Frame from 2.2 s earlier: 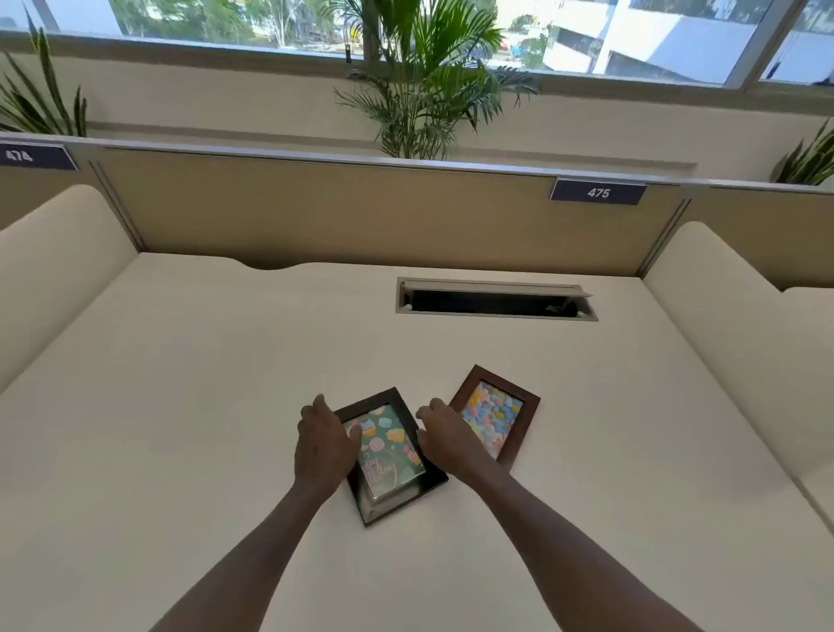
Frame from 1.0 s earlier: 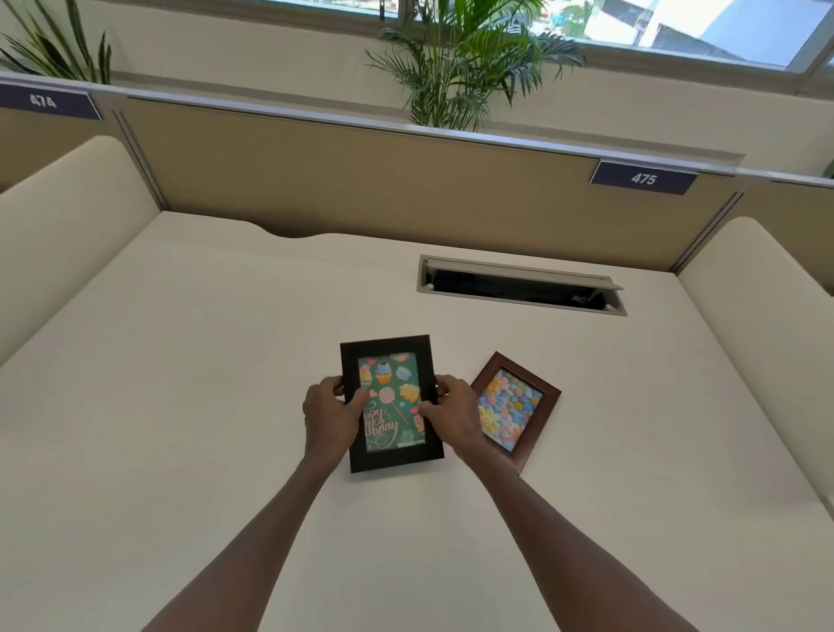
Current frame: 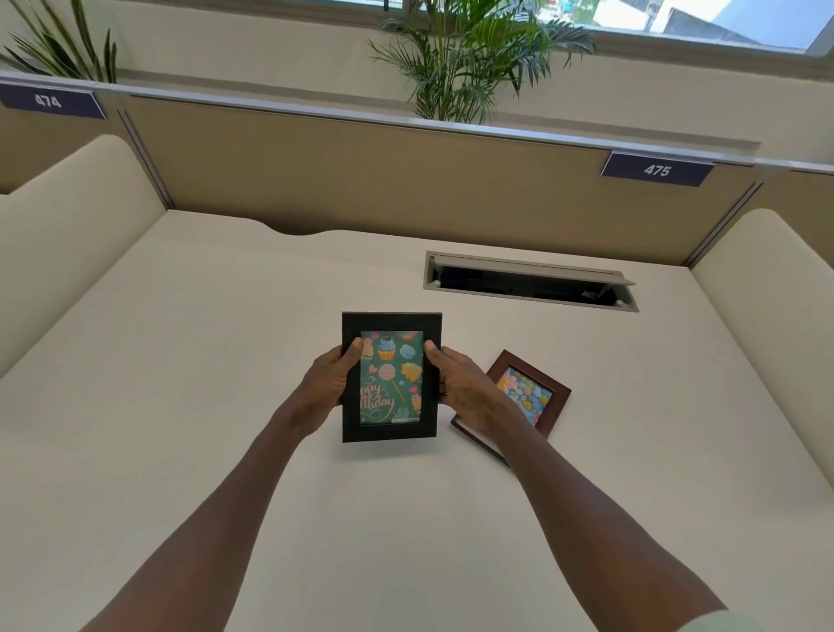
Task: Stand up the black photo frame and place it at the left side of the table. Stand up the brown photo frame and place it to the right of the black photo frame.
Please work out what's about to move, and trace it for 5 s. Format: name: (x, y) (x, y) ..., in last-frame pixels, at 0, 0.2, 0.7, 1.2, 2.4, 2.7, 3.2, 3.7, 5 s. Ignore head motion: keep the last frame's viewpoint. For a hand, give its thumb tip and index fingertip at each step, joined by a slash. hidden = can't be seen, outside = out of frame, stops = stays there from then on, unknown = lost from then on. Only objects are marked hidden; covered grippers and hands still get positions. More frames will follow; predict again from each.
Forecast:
black photo frame: (391, 377) (383, 367) (370, 349) stops
brown photo frame: (515, 405) (515, 405) (515, 405) (515, 405) (515, 405) (515, 410) (507, 403) (514, 382) (461, 348)
left hand: (359, 341)/(374, 351) (353, 342)/(366, 345) (336, 319)/(355, 336) (334, 322)/(354, 340) (452, 420)/(443, 409) (460, 410)/(469, 419) (471, 421)/(480, 414) (468, 401)/(476, 388) (434, 402)/(416, 379)
right hand: (425, 346)/(415, 361) (414, 334)/(402, 353) (418, 301)/(392, 325) (412, 314)/(390, 337) (535, 414)/(543, 405) (546, 419)/(556, 433) (531, 415)/(531, 424) (559, 362)/(526, 363) (510, 307)/(468, 336)

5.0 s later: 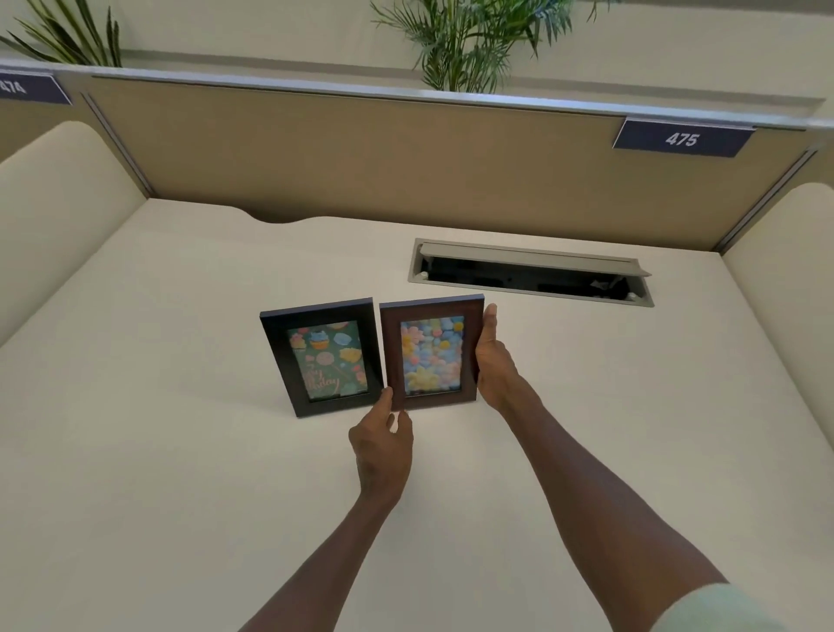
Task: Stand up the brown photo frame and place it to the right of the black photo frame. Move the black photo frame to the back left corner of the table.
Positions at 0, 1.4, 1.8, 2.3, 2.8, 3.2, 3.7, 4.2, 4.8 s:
black photo frame: (328, 361) (328, 361) (328, 361) (328, 361) (330, 360) (327, 356) (233, 301) (187, 273) (159, 240)
left hand: (401, 415)/(383, 389) (397, 429)/(369, 397) (351, 428)/(332, 399) (274, 399)/(260, 375) (286, 370)/(277, 345) (288, 361)/(290, 348) (184, 305)/(189, 290) (141, 276)/(148, 262) (112, 242)/(118, 228)
right hand: (489, 309)/(445, 339) (503, 331)/(478, 351) (492, 402)/(484, 402) (413, 337)/(416, 333) (359, 316)/(366, 292) (362, 307)/(362, 297) (258, 261)/(285, 272) (191, 226)/(195, 260) (181, 192)/(175, 226)

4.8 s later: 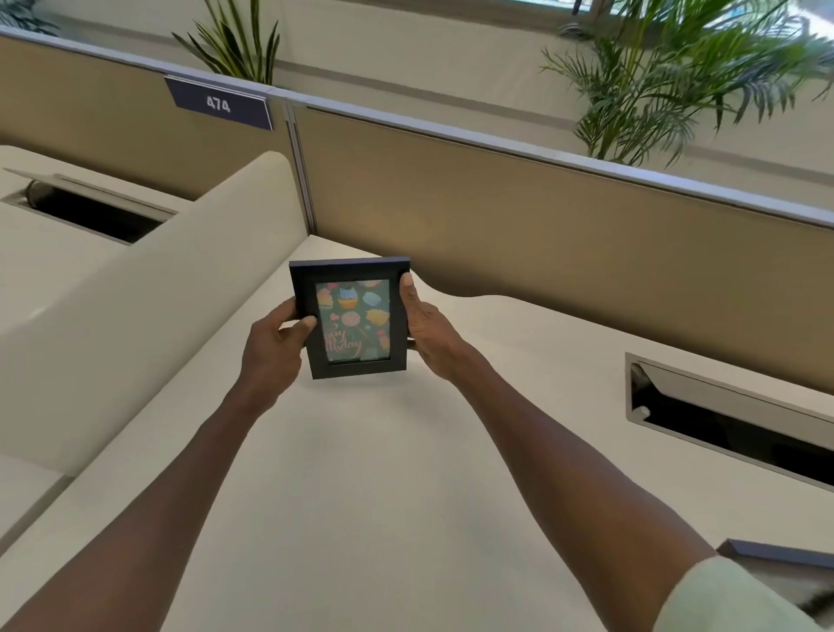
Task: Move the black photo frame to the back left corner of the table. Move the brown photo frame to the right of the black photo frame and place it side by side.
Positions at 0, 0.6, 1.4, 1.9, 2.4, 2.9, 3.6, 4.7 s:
black photo frame: (354, 319) (332, 314) (325, 320) stops
brown photo frame: (775, 586) (775, 586) (775, 586) (775, 586) (775, 586) (775, 586) (775, 586) (708, 574)
left hand: (309, 319)/(314, 298) (288, 311)/(290, 293) (281, 319)/(284, 304) (280, 322)/(284, 308) (269, 321)/(241, 320) (357, 417)/(334, 415) (692, 602)/(664, 567) (646, 563)/(644, 537)
right hand: (406, 274)/(374, 304) (374, 265)/(348, 301) (365, 275)/(345, 310) (362, 277)/(342, 312) (402, 284)/(387, 312) (495, 411)/(484, 411) outside (809, 552)/(724, 534)

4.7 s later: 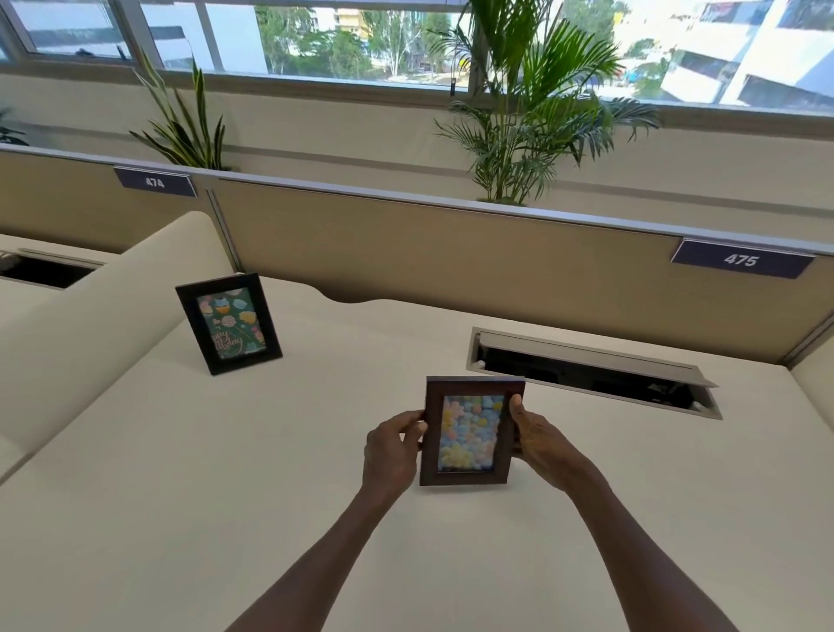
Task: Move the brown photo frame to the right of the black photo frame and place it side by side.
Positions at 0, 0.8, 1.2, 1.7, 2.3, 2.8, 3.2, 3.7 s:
brown photo frame: (469, 433) (325, 325) (313, 318) (309, 314) stops
left hand: (419, 423)/(424, 413) (286, 337)/(284, 329) (290, 356)/(277, 339) (307, 359)/(279, 342) (312, 364)/(282, 342) (313, 370)/(281, 349) (318, 365)/(283, 348) (318, 362)/(283, 348)
right hand: (508, 399)/(486, 411) (345, 290)/(335, 307) (331, 284)/(321, 300) (325, 281)/(319, 297) stops

